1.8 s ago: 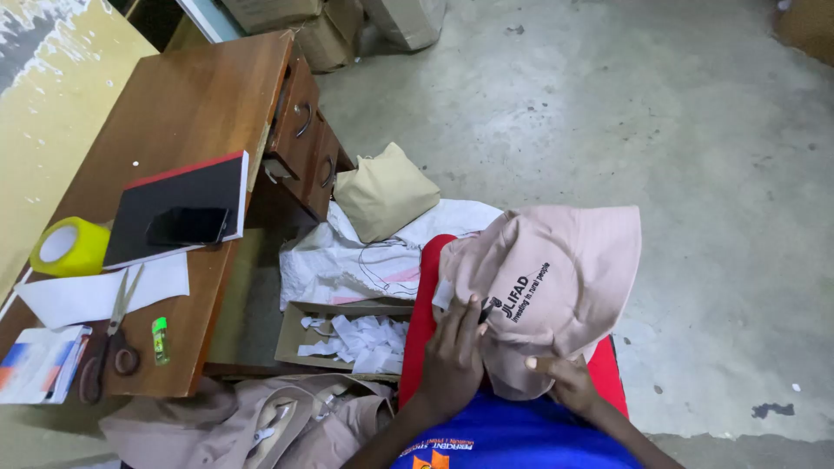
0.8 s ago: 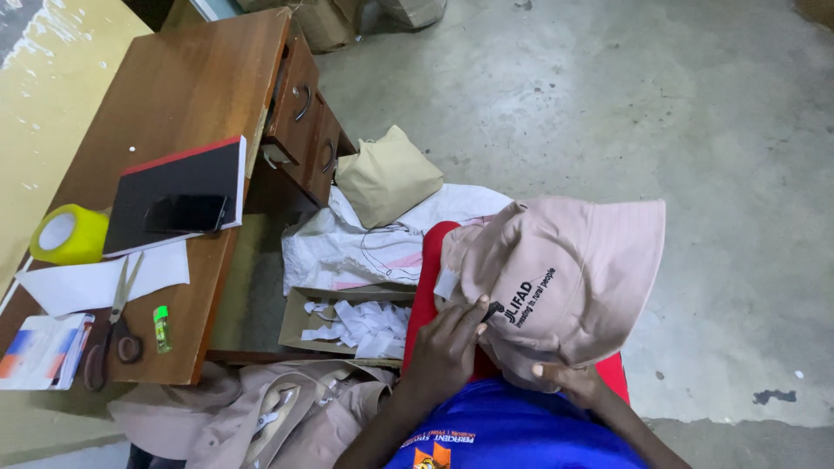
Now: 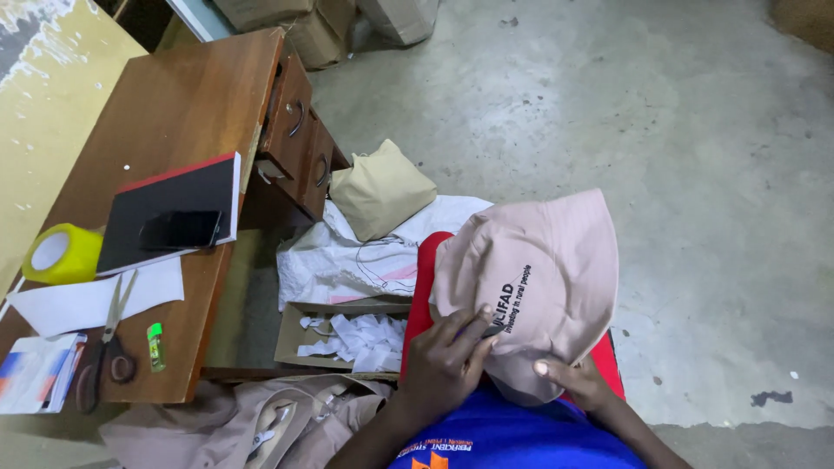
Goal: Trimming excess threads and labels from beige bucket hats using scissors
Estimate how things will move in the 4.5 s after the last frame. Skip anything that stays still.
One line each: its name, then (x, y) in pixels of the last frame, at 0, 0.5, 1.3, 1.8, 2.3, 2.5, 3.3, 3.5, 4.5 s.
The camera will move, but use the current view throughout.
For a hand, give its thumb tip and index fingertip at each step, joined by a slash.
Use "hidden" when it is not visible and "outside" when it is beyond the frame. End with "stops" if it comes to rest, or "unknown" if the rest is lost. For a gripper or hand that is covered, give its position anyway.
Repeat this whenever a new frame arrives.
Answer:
beige bucket hat with IFAD logo: (537, 287) (529, 287) (531, 290) (528, 289) (529, 279) (519, 285) (518, 294) stops
purple thread snips: (489, 332) (485, 332) (484, 328) (484, 330) (498, 342) (494, 342) (502, 346) (503, 346) (493, 352)
left hand: (492, 337)/(491, 312) (481, 338)/(488, 312) (477, 333)/(487, 314) (478, 333)/(486, 314) (505, 349)/(500, 318) (500, 345)/(499, 320) (501, 352)/(504, 327) stops
right hand: (536, 367)/(510, 341) (531, 368)/(510, 339) (523, 371)/(514, 328) (529, 369)/(517, 325) (547, 326)/(539, 309) (530, 312)/(521, 278) (528, 323)/(522, 314) (529, 323)/(524, 306) (528, 326)/(522, 315)

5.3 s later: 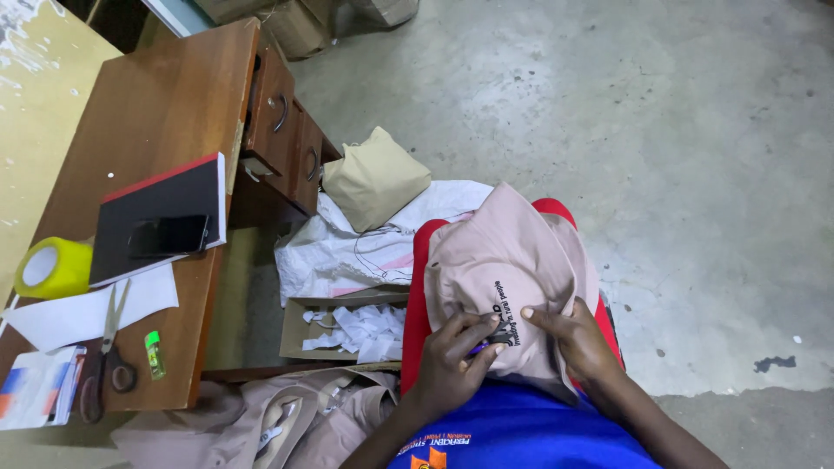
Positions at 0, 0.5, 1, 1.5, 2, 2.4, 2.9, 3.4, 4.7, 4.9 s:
purple thread snips: (487, 343) (487, 344) (488, 345) (488, 343) (494, 332) (498, 332) (499, 334) (499, 332) (493, 320) (488, 321)
left hand: (500, 345)/(496, 321) (499, 344)/(496, 320) (499, 345)/(497, 321) (500, 344)/(498, 321) (489, 337)/(499, 319) (493, 338)/(498, 320) (502, 338)/(500, 316) (500, 339)/(501, 317) (492, 328)/(493, 304) (489, 326)/(490, 303)
right hand: (519, 314)/(514, 300) (521, 312)/(517, 292) (522, 313)/(518, 296) (522, 315)/(517, 301) (520, 313)/(512, 304) (518, 315)/(511, 309) (521, 314)/(513, 291) (519, 314)/(512, 291) (522, 327)/(510, 288) (517, 325)/(517, 270)

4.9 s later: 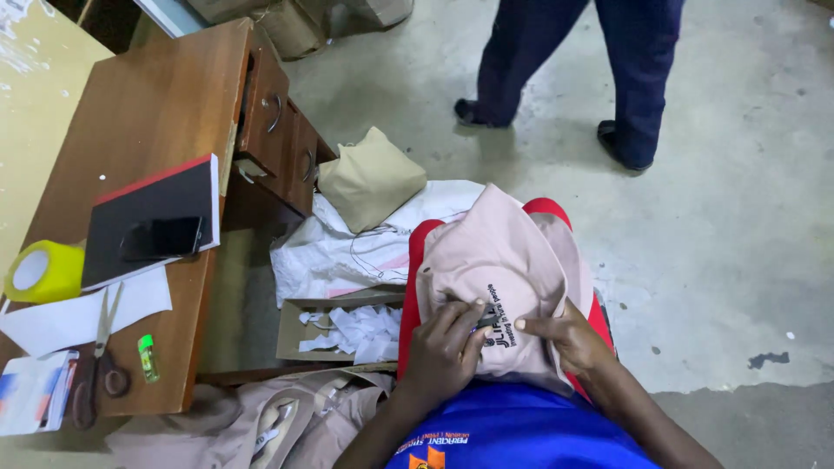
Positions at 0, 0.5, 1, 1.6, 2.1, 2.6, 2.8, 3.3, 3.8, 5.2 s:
purple thread snips: (483, 322) (482, 320) (485, 320) (483, 317) (482, 316) (475, 318) (474, 313) (479, 304) (460, 323) (478, 332)
left hand: (485, 327)/(486, 304) (480, 327)/(484, 301) (478, 321)/(486, 304) (475, 322)/(482, 302) (477, 324)/(479, 301) (476, 322)/(473, 302) (475, 318)/(471, 297) (464, 315)/(475, 292) (477, 325)/(474, 285) (477, 336)/(484, 311)
right hand: (513, 326)/(513, 271) (515, 327)/(511, 277) (512, 328)/(508, 280) (514, 328)/(510, 284) (516, 325)/(493, 299) (513, 327)/(494, 293) (510, 332)/(494, 295) (514, 334)/(499, 300) (509, 333)/(499, 304) (517, 334)/(506, 299)

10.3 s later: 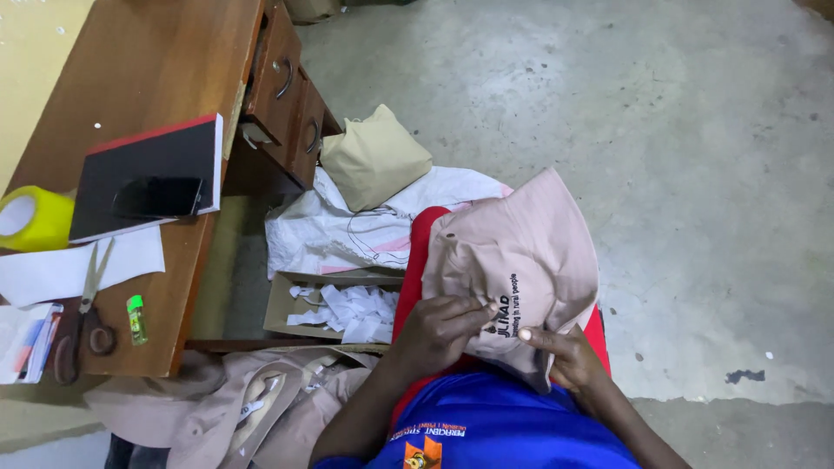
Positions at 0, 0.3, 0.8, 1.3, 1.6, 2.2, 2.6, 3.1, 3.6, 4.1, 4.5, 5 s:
beige bucket hat with IFAD logo: (516, 271) (514, 270) (508, 269) (495, 276) (565, 242) (537, 246) (534, 255) (553, 255) (588, 262) (592, 268) stops
purple thread snips: (487, 317) (490, 315) (462, 325) (390, 265) (240, 258) (189, 283) (151, 302) stops
green lighter: (137, 319) (137, 319) (137, 319) (137, 319) (137, 319) (137, 319) (107, 309) (123, 292) (491, 294) (489, 299) (491, 300) (493, 306)
left hand: (480, 319)/(495, 308) (483, 322)/(491, 307) (489, 361)/(490, 302) (398, 263)/(399, 230) (270, 268)/(236, 245) (141, 292)/(133, 276) (106, 314)/(102, 322) (122, 306)/(87, 321) (497, 298)/(501, 304) (480, 275)/(494, 308) (483, 275)/(495, 313) (487, 278)/(494, 318)
right hand: (520, 336)/(507, 292) (519, 335)/(506, 294) (512, 337)/(503, 299) (517, 333)/(506, 300) (551, 326)/(540, 300) (543, 301)/(546, 271) (539, 328)/(531, 284) (536, 332)/(526, 296) (525, 340)/(499, 311) (524, 345)/(510, 312) (521, 353)/(500, 312) (523, 351)/(507, 307)

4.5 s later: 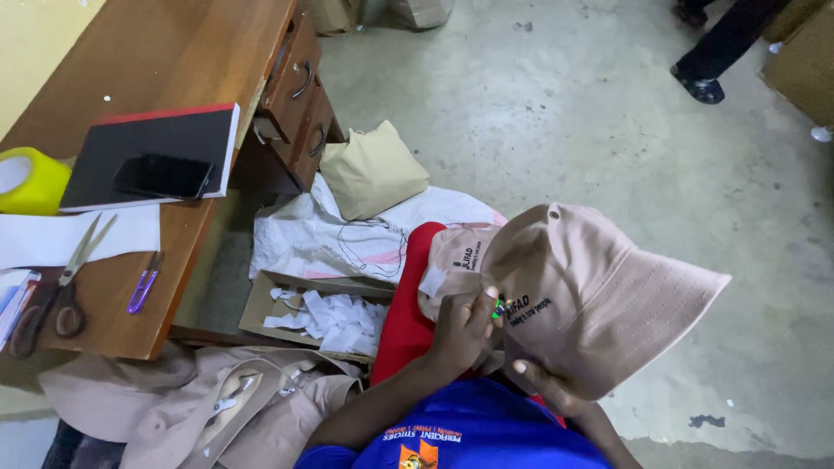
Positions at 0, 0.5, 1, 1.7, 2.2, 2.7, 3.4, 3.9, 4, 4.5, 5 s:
beige bucket hat with IFAD logo: (590, 294) (589, 296) (586, 297) (580, 299) (503, 307) (596, 257) (510, 289) (511, 278) (509, 277) (516, 304) (524, 284)
green lighter: (496, 313) (500, 317) (511, 321) (509, 322) (422, 294) (137, 278) (112, 298) stops
left hand: (491, 289)/(497, 327) (496, 292)/(497, 331) (505, 299)/(503, 331) (504, 299)/(500, 331) (411, 290)/(445, 287) (132, 279)/(133, 284) (435, 343)/(443, 347) (491, 311)/(493, 305) (493, 302)/(491, 295) (478, 336)/(498, 331) (470, 290)/(468, 279)
right hand: (517, 368)/(500, 327) (520, 367)/(508, 323) (523, 363)/(516, 318) (510, 364)/(495, 347) (482, 389)/(469, 369) (588, 312)/(602, 349) (523, 316)/(503, 298) (538, 276)/(512, 314) (563, 263)/(516, 290) (556, 255)/(532, 252) (543, 269)/(520, 264)

